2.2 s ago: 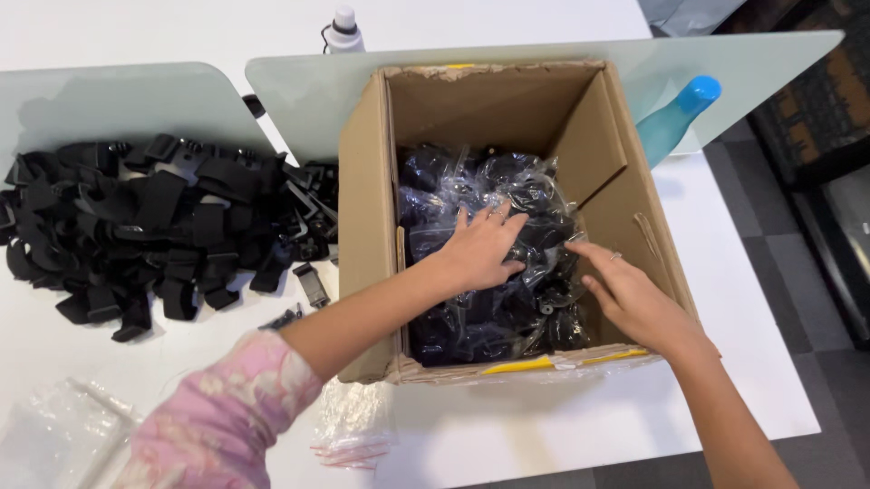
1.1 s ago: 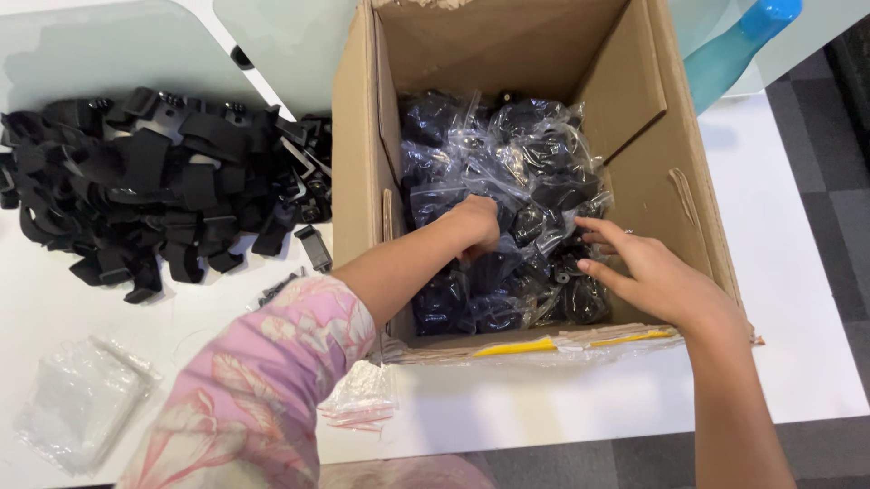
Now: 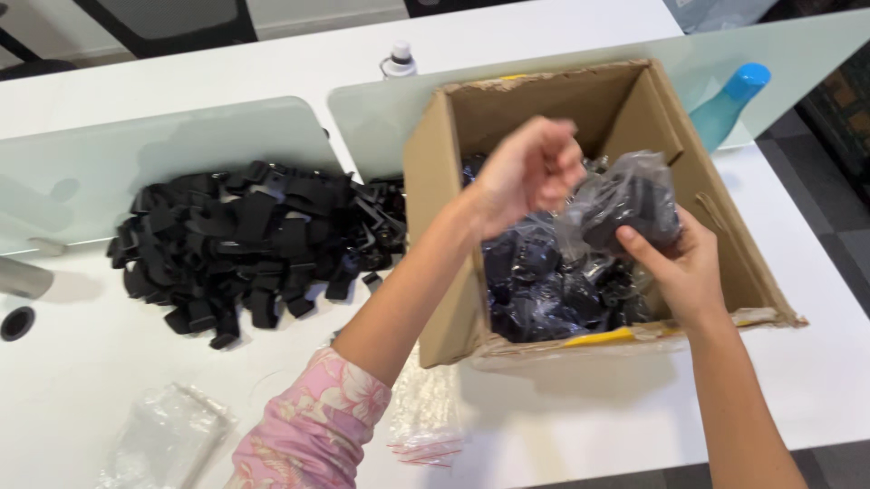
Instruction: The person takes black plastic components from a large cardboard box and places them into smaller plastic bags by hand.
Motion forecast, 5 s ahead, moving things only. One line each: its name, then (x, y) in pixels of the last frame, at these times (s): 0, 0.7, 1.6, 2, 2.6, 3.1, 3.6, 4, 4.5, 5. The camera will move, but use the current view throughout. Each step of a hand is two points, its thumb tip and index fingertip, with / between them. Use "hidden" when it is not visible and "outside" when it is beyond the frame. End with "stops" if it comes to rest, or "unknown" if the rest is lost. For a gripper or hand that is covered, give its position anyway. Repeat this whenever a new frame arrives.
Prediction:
clear plastic bag: (623, 206) (263, 294) (198, 404) (190, 416) (206, 413) (192, 413) (189, 413) (175, 408) (186, 400) (258, 387)
black head strap mount: (631, 213) (368, 263) (261, 382) (251, 411) (267, 409) (257, 404) (256, 404) (243, 390) (250, 391) (264, 382)
left hand: (562, 128)/(556, 170) (274, 245)/(292, 242) (249, 383)/(254, 374) (255, 395)/(256, 385) (256, 395)/(261, 383) (247, 393)/(248, 374) (246, 392)/(244, 376) (218, 399)/(215, 388) (235, 392)/(233, 381) (273, 375)/(276, 372)
right hand: (622, 230)/(624, 207) (379, 258)/(364, 262) (257, 382)/(265, 370) (249, 408)/(257, 388) (260, 397)/(268, 376) (258, 390)/(265, 375) (259, 389)/(262, 385) (277, 373)/(268, 372) (268, 396)/(253, 387) (261, 395)/(277, 374)

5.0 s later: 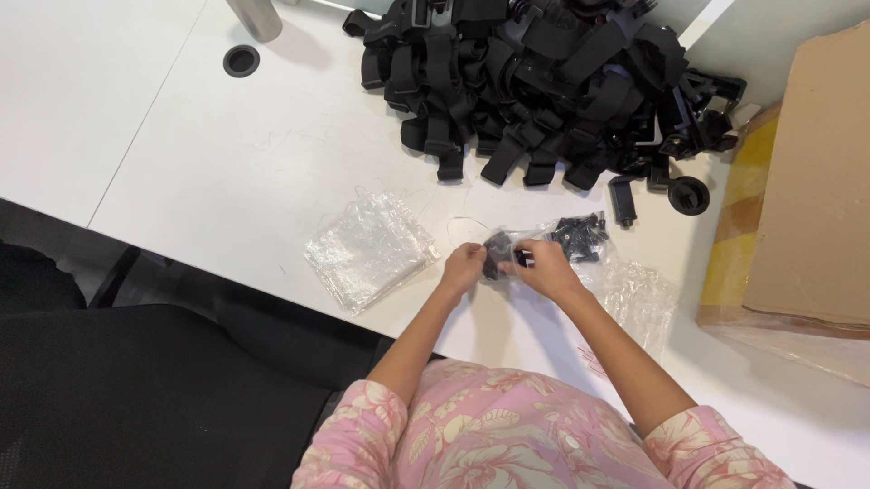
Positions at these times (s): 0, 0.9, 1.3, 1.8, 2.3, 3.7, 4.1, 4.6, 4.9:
clear plastic bag: (504, 258) (492, 268) (507, 293) stops
black head strap mount: (503, 254) (566, 256) (559, 241) (548, 248) (533, 244) (527, 214) (538, 195) (532, 215) (528, 210)
black thumbscrew: hidden hidden (588, 237) (589, 243) (571, 217) (571, 187) (571, 161) (585, 169) (573, 172)
left hand: (483, 247)/(478, 244) (453, 261)/(457, 250) (516, 227)/(525, 213) (567, 250)/(574, 221) (564, 233)/(559, 205) (553, 204)/(547, 174) (558, 182)/(547, 151) (563, 187)/(555, 159) (554, 184)/(547, 160)
right hand: (501, 266)/(514, 251) (612, 246)/(600, 246) (591, 252)/(590, 237) (602, 244)/(583, 259) (588, 230)/(576, 214) (586, 165)/(569, 190) (586, 173)/(582, 157) (614, 138)/(593, 163) (595, 171)/(589, 166)

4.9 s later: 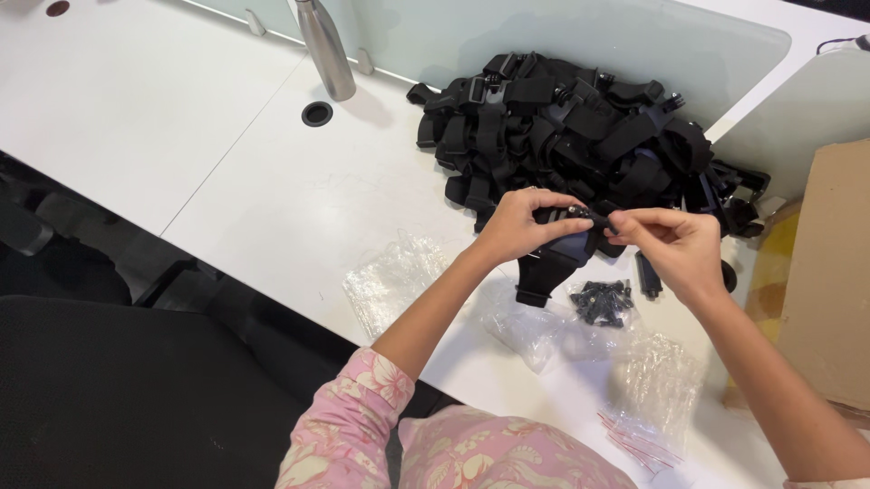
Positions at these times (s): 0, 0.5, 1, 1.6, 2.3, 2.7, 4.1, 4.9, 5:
black head strap mount: (557, 250) (558, 255) (553, 255) (556, 262) (554, 264) (551, 262) (540, 264) stops
black thumbscrew: (601, 221) (609, 229) (603, 233) (602, 243) (593, 246) (597, 245) (639, 375) (610, 352) (608, 347)
left hand: (583, 228)/(578, 209) (588, 235)/(582, 214) (582, 239)/(578, 218) (579, 248)/(578, 226) (578, 256)/(578, 232) (575, 252)/(575, 228) (562, 248)/(561, 231) (560, 252)/(559, 235) (561, 254)/(560, 238)
right hand: (621, 222)/(616, 218) (639, 211)/(628, 234) (630, 230)/(628, 225) (616, 252)/(622, 242) (610, 257)/(609, 244) (621, 237)/(607, 237) (649, 386)/(648, 376) (614, 363)/(620, 357) (612, 354)/(619, 351)

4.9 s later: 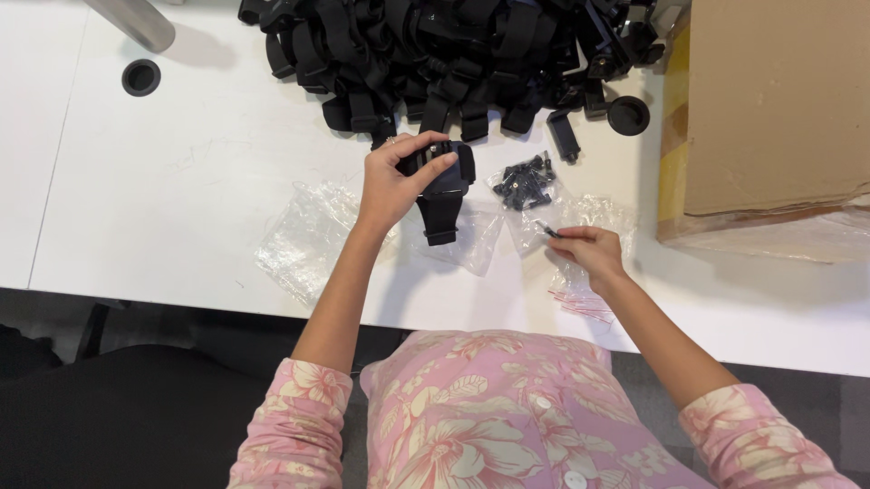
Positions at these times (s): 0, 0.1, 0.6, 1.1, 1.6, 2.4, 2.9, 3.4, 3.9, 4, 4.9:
clear plastic bag: (462, 242) (462, 242) (462, 242) (462, 242) (462, 242) (462, 242) (462, 242) (462, 242) (461, 236) (455, 221) (426, 193)
black head strap mount: (442, 179) (445, 182) (446, 182) (460, 183) (443, 154) (289, 61) outside outside stops
black thumbscrew: (551, 232) (547, 228) (539, 226) (533, 215) stops
left hand: (452, 161)/(447, 141) (454, 162)/(449, 144) (454, 163)/(449, 144) (467, 166)/(466, 142) (427, 176)/(413, 152) (249, 74)/(232, 74) outside (327, 65)/(296, 42) (437, 197)/(433, 205) (425, 186)/(428, 191) (359, 179)/(361, 178)
right hand: (555, 242)/(558, 235) (550, 235)/(556, 230) (551, 230)/(553, 224) (526, 201)/(538, 171) (462, 169)/(461, 145) (308, 39)/(322, 40) outside (407, 89)/(405, 72) (470, 214)/(486, 192) (469, 206)/(487, 184) (450, 132)/(446, 146)

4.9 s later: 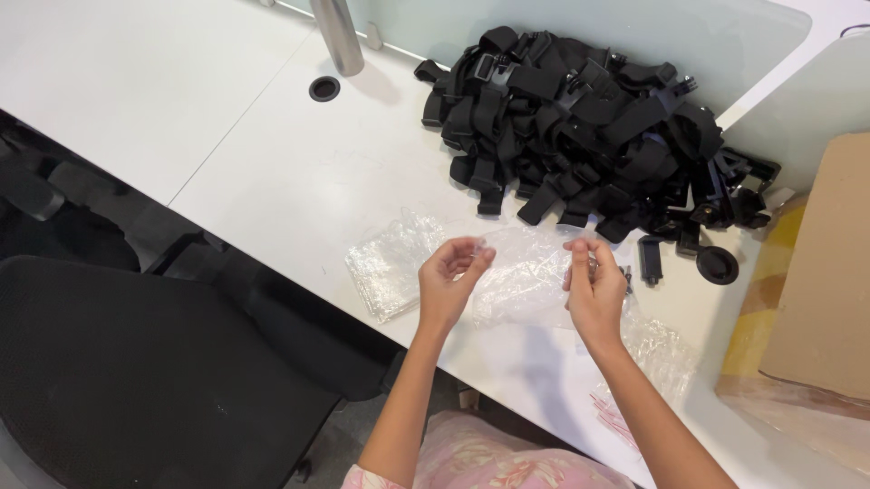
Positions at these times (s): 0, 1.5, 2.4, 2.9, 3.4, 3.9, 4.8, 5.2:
clear plastic bag: (521, 276) (517, 250) (494, 272) (456, 280) (404, 255) (405, 256) (413, 258) (414, 256)
left hand: (484, 250)/(482, 247) (432, 232)/(448, 235) (448, 255)/(464, 271) (412, 278)/(424, 278) (373, 260)/(345, 249) (405, 240)/(389, 218) stops
right hand: (576, 242)/(564, 249) (567, 216)/(554, 224) (533, 232)/(521, 237) (484, 231)/(477, 234) (428, 234)/(428, 218) (418, 226)/(424, 207) (416, 244)/(408, 221) (417, 243)/(411, 219)

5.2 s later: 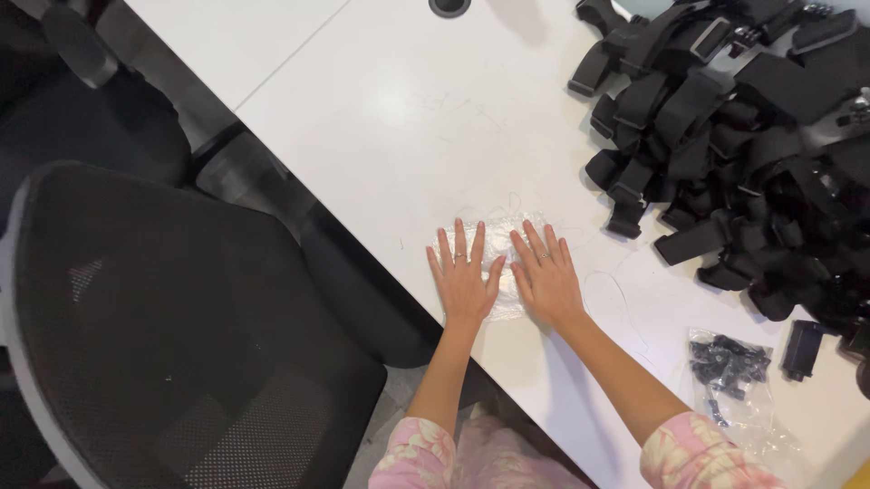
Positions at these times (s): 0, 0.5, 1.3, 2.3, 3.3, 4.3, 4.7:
clear plastic bag: (498, 269) (485, 281) stops
left hand: (501, 258)/(480, 225) (537, 283)/(517, 236) outside outside outside outside outside
right hand: (513, 266)/(514, 232) (536, 295)/(541, 259) outside outside outside outside outside

